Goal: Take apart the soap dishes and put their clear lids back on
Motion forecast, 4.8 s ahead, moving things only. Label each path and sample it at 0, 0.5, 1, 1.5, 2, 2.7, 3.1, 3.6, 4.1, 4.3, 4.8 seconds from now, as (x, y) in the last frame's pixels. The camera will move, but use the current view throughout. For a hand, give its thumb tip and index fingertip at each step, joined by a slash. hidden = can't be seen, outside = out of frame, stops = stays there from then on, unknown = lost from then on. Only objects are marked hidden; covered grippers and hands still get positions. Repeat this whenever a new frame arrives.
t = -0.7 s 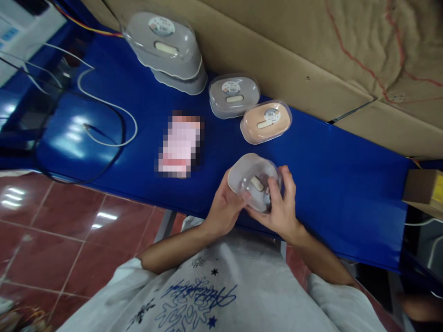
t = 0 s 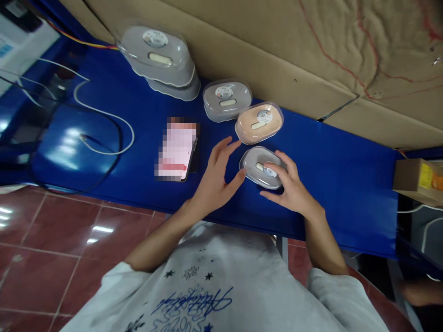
grey soap dish with clear lid: (264, 168) (277, 166) (277, 164) (277, 161) (283, 158) (266, 171) (264, 170) (263, 170) (260, 170) (259, 170) (259, 175)
left hand: (245, 173)/(243, 146) (269, 172)/(270, 154) (264, 174)/(267, 155) (268, 167)/(269, 147) (253, 153)/(257, 135) (258, 189)/(258, 151) (256, 186)/(258, 154) (260, 190)/(257, 153) (260, 189)/(257, 153) (259, 188)/(257, 153) (257, 191)/(258, 156)
right hand: (262, 191)/(264, 164) (271, 190)/(277, 158) (275, 190)/(291, 147) (272, 184)/(280, 156) (278, 178)/(282, 160) (273, 189)/(270, 173) (270, 189)/(265, 170) (268, 190)/(263, 170) (265, 190)/(259, 170) (264, 189)/(257, 170) (261, 192)/(267, 159)

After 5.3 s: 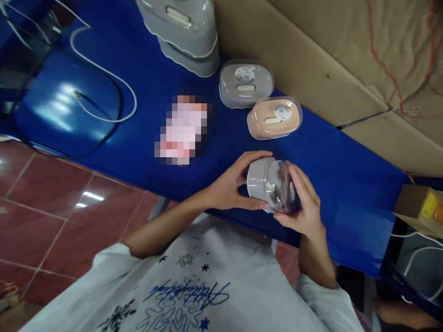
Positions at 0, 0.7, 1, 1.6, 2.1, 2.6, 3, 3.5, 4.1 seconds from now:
grey soap dish with clear lid: (271, 184) (275, 180) (290, 169) (320, 161) (325, 160) stops
peach slotted soap dish tray: (274, 119) (274, 119) (277, 121) (254, 162) (253, 184) (246, 193) (253, 188) (262, 170) (266, 169)
clear lid with sticker: (276, 115) (276, 115) (280, 117) (257, 160) (265, 177) (280, 137) stops
cream soap dish base: hidden hidden hidden hidden hidden (246, 194) (238, 203) (232, 205) (234, 198)
left hand: (270, 212)/(274, 157) (272, 205)/(276, 152) (271, 155)/(282, 122) (244, 177)/(252, 163) (237, 201)/(249, 165) (229, 212)/(242, 169) (232, 212)/(237, 166) (212, 211)/(231, 184) (194, 177)/(200, 163)
right hand: (270, 211)/(291, 166) (267, 199)/(287, 160) (278, 185)/(299, 153) (279, 182)/(313, 151) (263, 198)/(271, 168) (252, 204)/(262, 162) (251, 209)/(248, 182) (256, 188)/(257, 167) (234, 220)/(227, 212)

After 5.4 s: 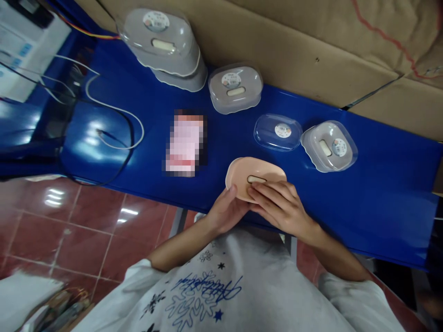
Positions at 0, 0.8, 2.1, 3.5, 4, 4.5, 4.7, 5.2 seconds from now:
peach slotted soap dish tray: (256, 180) (239, 189) (276, 158) (296, 105) stops
clear lid with sticker: (278, 132) (273, 161) (277, 156) (299, 100) stops
cream soap dish base: (255, 181) (241, 189) hidden hidden hidden hidden hidden hidden
grey slotted soap dish tray: (235, 90) (235, 90) (237, 89) (251, 201) (248, 186) (258, 181) (261, 174) (266, 166)
clear lid with sticker: (235, 85) (235, 85) (236, 84) (276, 156) (279, 150) stops
cream soap dish base: hidden hidden hidden (250, 199) (249, 188) (246, 200) (248, 207) (245, 203)
left hand: (234, 180)/(257, 174) (216, 178)/(236, 176) (259, 144)/(259, 106) (237, 213)/(244, 175) (245, 208)/(229, 161) (245, 211)/(229, 166) (238, 221)/(241, 185) (220, 208)/(219, 179)
right hand: (257, 208)/(250, 190) (268, 183)/(273, 154) (270, 177)/(277, 154) (274, 175)/(277, 152) (257, 209)/(247, 187) (263, 200)/(253, 183) (261, 193)/(254, 177) (245, 224)/(238, 216)

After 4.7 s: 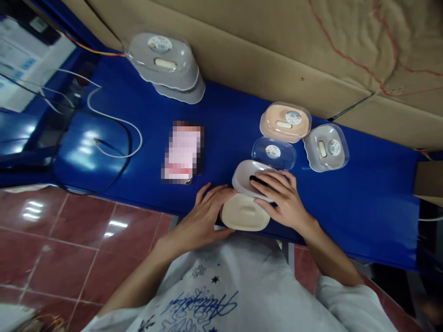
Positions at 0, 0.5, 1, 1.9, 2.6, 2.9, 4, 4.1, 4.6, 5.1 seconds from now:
grey slotted soap dish tray: (256, 180) (260, 172) (260, 172) (246, 189) (242, 199) (248, 194) (243, 182) (243, 182) (242, 183) (258, 174)
clear lid with sticker: (273, 153) (273, 153) (273, 153) (273, 153) (274, 155) (264, 167) (245, 178) (245, 179) (244, 181) (259, 172)
cream soap dish base: (244, 213) (241, 209) (235, 210) (246, 189) (243, 199) (248, 193) hidden hidden hidden hidden
left hand: (234, 227)/(237, 190) (216, 214)/(215, 186) (213, 201)/(231, 193) (222, 181)/(234, 180) (223, 187)/(236, 183) (228, 179)/(239, 180) (225, 167)/(241, 167) (225, 167)/(241, 167) (240, 186)/(237, 162) (242, 181)/(231, 159)
right hand: (256, 199)/(250, 183) (241, 230)/(235, 222) (251, 223)/(241, 208) (257, 210)/(244, 205) (269, 178)/(275, 155) (278, 182)/(277, 161) (263, 200)/(257, 183) (263, 200)/(258, 184) (260, 203)/(257, 187) (264, 191)/(262, 172)

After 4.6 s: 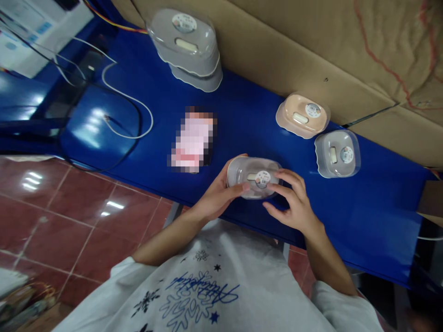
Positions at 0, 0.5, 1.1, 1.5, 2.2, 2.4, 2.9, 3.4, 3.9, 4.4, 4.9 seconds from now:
peach slotted soap dish tray: (302, 117) (302, 117) (299, 118) (262, 139) (243, 202) (245, 200) (251, 193) (252, 191) (253, 182) (268, 166) (268, 166)
clear lid with sticker: (305, 113) (305, 113) (301, 114) (263, 135) (266, 168) (268, 160) (266, 130) stops
cream soap dish base: hidden hidden hidden hidden (243, 202) (245, 199) (251, 195) (245, 208) (240, 205) (242, 195) (242, 201)
grey slotted soap dish tray: (253, 179) (269, 172) (297, 159) (305, 159) (310, 142) stops
clear lid with sticker: (257, 177) (271, 170) (300, 155) (309, 155) (314, 138) stops
left hand: (250, 182)/(247, 157) (251, 177)/(242, 153) (289, 140)/(298, 109) (262, 160)/(258, 135) (229, 215)/(238, 185) (230, 214)/(238, 185) (236, 213)/(233, 168) (237, 214)/(232, 169) (223, 211)/(229, 186) (232, 211)/(228, 204) (217, 190)/(226, 174)
right hand: (265, 202)/(266, 185) (270, 191)/(272, 171) (288, 177)/(292, 157) (295, 174)/(301, 156) (268, 186)/(269, 163) (263, 193)/(264, 167) (252, 214)/(245, 199) (255, 210)/(247, 195) (255, 200)/(249, 188) (244, 221)/(238, 207) (248, 226)/(241, 228)

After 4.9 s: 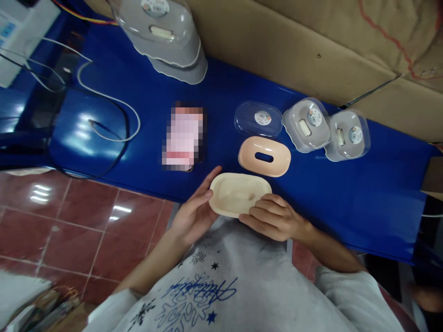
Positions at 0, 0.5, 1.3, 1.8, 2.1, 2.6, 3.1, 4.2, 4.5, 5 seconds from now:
peach slotted soap dish tray: (264, 157) (265, 152) (243, 173) (234, 181) (238, 186) (245, 186) (247, 185) (248, 151) (244, 124) (248, 124)
clear lid with sticker: (258, 119) (258, 119) (258, 119) (261, 135) (271, 154) (248, 184) (249, 182) (249, 148) (245, 121) (250, 121)
cream soap dish base: (239, 195) (232, 191) (243, 173) (235, 181) (239, 186) hidden hidden hidden hidden hidden
grey slotted soap dish tray: (306, 126) (306, 126) (306, 126) (306, 126) (306, 126) (306, 126) (306, 126) (306, 126) (306, 126) (287, 164)
clear lid with sticker: (309, 122) (309, 122) (309, 122) (309, 122) (309, 122) (309, 122) (309, 122) (309, 122) (309, 122) (289, 163)
left hand: (213, 186)/(221, 169) (210, 184)/(223, 171) (221, 167)/(231, 159) (213, 173)/(222, 169) (219, 175)/(228, 173) (227, 172)/(240, 170) (227, 170)/(241, 168) (218, 170)/(219, 152) (225, 180)/(226, 162) (241, 182)/(248, 171)
right hand: (248, 219)/(240, 221) (270, 176)/(263, 159) (255, 193)/(242, 182) (259, 159)/(261, 132) (264, 170)/(266, 142) (247, 203)/(238, 182) (248, 204)/(243, 177) (243, 166)/(241, 139) (245, 141)/(248, 102) (278, 181)/(280, 161)

